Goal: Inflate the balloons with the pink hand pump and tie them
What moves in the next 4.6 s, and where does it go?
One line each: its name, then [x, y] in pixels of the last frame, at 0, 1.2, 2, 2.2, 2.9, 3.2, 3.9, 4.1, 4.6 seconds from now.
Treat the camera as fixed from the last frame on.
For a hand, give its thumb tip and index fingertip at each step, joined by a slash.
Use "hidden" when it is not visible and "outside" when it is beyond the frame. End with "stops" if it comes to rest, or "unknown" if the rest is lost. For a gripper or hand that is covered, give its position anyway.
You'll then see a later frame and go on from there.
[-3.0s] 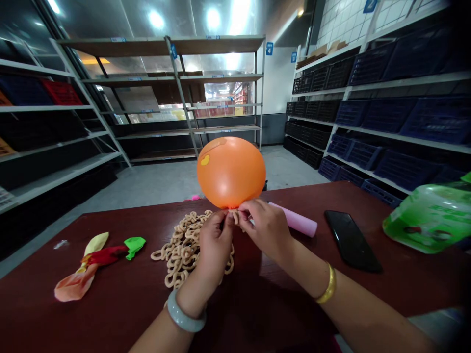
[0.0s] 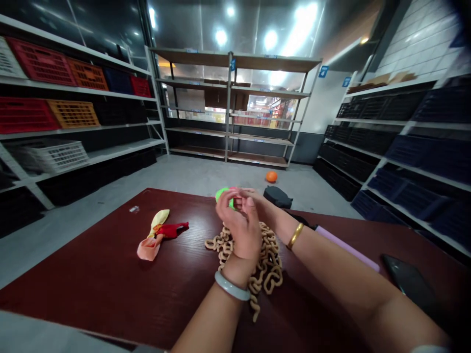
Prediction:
green balloon: [224, 196] [276, 214] [233, 203] [237, 204] [246, 204] [242, 203] [233, 201] [240, 204] [249, 207]
pink hand pump: [339, 244] [328, 242] [285, 239] [287, 239] [290, 239] [290, 239] [288, 240] [289, 239] [294, 238]
left hand: [249, 201]/[236, 194] [282, 216]/[283, 216] [240, 200]/[245, 199] [246, 201]/[251, 201] [265, 205]/[264, 205] [265, 206]/[262, 201] [265, 206]/[251, 194] [270, 209]/[260, 200] [276, 211]/[274, 208]
right hand: [242, 190]/[237, 189] [311, 220]/[307, 219] [293, 251]/[299, 241] [295, 251]/[301, 240] [299, 251]/[304, 240] stops

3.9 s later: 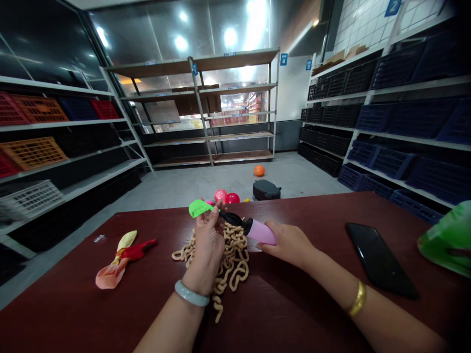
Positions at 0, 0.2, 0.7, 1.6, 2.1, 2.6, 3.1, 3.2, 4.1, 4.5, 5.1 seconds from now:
green balloon: [199, 208] [206, 209] [214, 210] [204, 205] [211, 210] [209, 210] [209, 211] [211, 211] [178, 199] [179, 199] [204, 205]
left hand: [219, 207]/[206, 199] [225, 209]/[216, 203] [230, 210]/[230, 207] [203, 205]/[214, 197] [228, 208]/[226, 203] [225, 208]/[230, 211] [225, 208]/[228, 205] [226, 208]/[228, 208] [197, 202]/[200, 206] [202, 202]/[205, 204] [229, 210]/[232, 213]

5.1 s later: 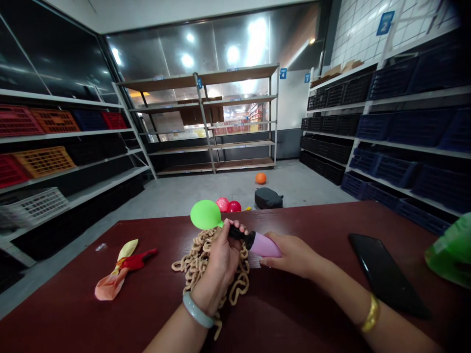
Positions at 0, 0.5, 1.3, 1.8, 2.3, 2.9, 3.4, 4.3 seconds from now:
green balloon: [205, 215] [140, 214] [189, 213] [135, 209] [186, 210] [158, 203] [163, 206] [137, 206]
pink hand pump: [265, 246] [256, 253] [254, 255] [255, 260] [257, 256] [254, 259] [259, 257] [255, 261]
left hand: [230, 219]/[232, 222] [182, 209]/[180, 216] [222, 219]/[225, 230] [179, 211]/[177, 216] [222, 220]/[221, 228] [196, 212]/[196, 218] [200, 214]/[198, 221] [184, 210]/[182, 216]
right hand: [262, 263]/[263, 243] [257, 271]/[256, 250] [251, 275]/[253, 251] [256, 281]/[254, 256] [256, 274]/[257, 253] [254, 279]/[253, 257] [260, 277]/[252, 237] [258, 283]/[247, 239]

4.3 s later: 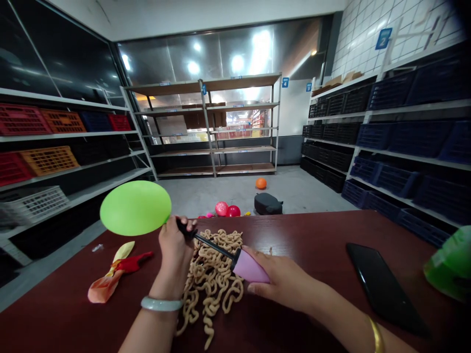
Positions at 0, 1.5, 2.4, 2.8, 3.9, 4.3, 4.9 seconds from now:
green balloon: [135, 208] [148, 210] [143, 200] [133, 211] [110, 214] [163, 211] [137, 204]
left hand: [181, 214]/[179, 220] [192, 216]/[190, 223] [190, 213]/[190, 220] [184, 212]/[180, 219] [176, 213]/[172, 220] [212, 222]/[209, 230] [196, 215]/[194, 222]

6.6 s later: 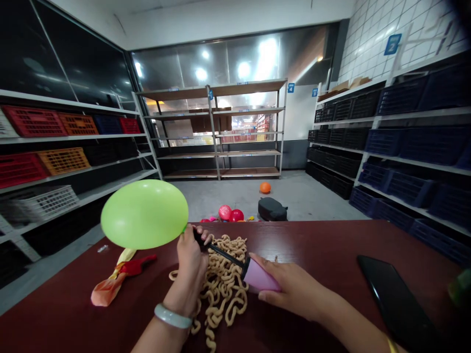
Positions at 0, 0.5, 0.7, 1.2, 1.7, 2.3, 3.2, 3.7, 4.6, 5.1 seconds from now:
green balloon: [145, 214] [188, 209] [171, 204] [129, 220] [183, 212] [105, 219] [144, 207] [130, 219] [155, 208] [107, 230]
left hand: [197, 222]/[194, 229] [229, 231]/[229, 241] [216, 224]/[216, 232] [190, 221]/[187, 227] [231, 233]/[229, 242] [184, 221]/[179, 226] [202, 221]/[201, 229] [195, 219]/[192, 227] [212, 226]/[212, 233] [181, 220]/[182, 226]
right hand: [264, 298]/[252, 253] [257, 291]/[251, 246] [254, 294]/[249, 248] [259, 300]/[249, 254] [258, 292]/[252, 247] [261, 302]/[250, 256] [257, 291]/[254, 259] [264, 290]/[258, 263] [256, 292]/[251, 257] [260, 296]/[253, 262]

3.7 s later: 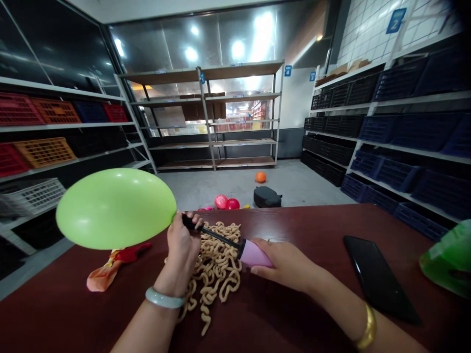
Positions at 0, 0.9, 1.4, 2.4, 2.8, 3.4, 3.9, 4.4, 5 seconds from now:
green balloon: [116, 209] [142, 197] [92, 220] [145, 215] [98, 222] [143, 211] [148, 217] [133, 209] [154, 211]
pink hand pump: [255, 255] [249, 254] [252, 257] [251, 253] [246, 259] [253, 254] [252, 255] [251, 261] [256, 261]
left hand: [186, 207]/[184, 215] [204, 213]/[204, 220] [172, 209]/[173, 214] [219, 218]/[220, 227] [177, 209]/[181, 215] [204, 214]/[207, 221] [215, 219]/[218, 228] [197, 212]/[201, 219] [210, 215]/[213, 223]
right hand: [255, 271]/[250, 247] [247, 272]/[243, 242] [251, 276]/[245, 246] [248, 269]/[244, 240] [246, 280]/[241, 247] [252, 269]/[245, 242] [251, 273]/[244, 231] [250, 278]/[240, 235] [255, 277]/[244, 233]

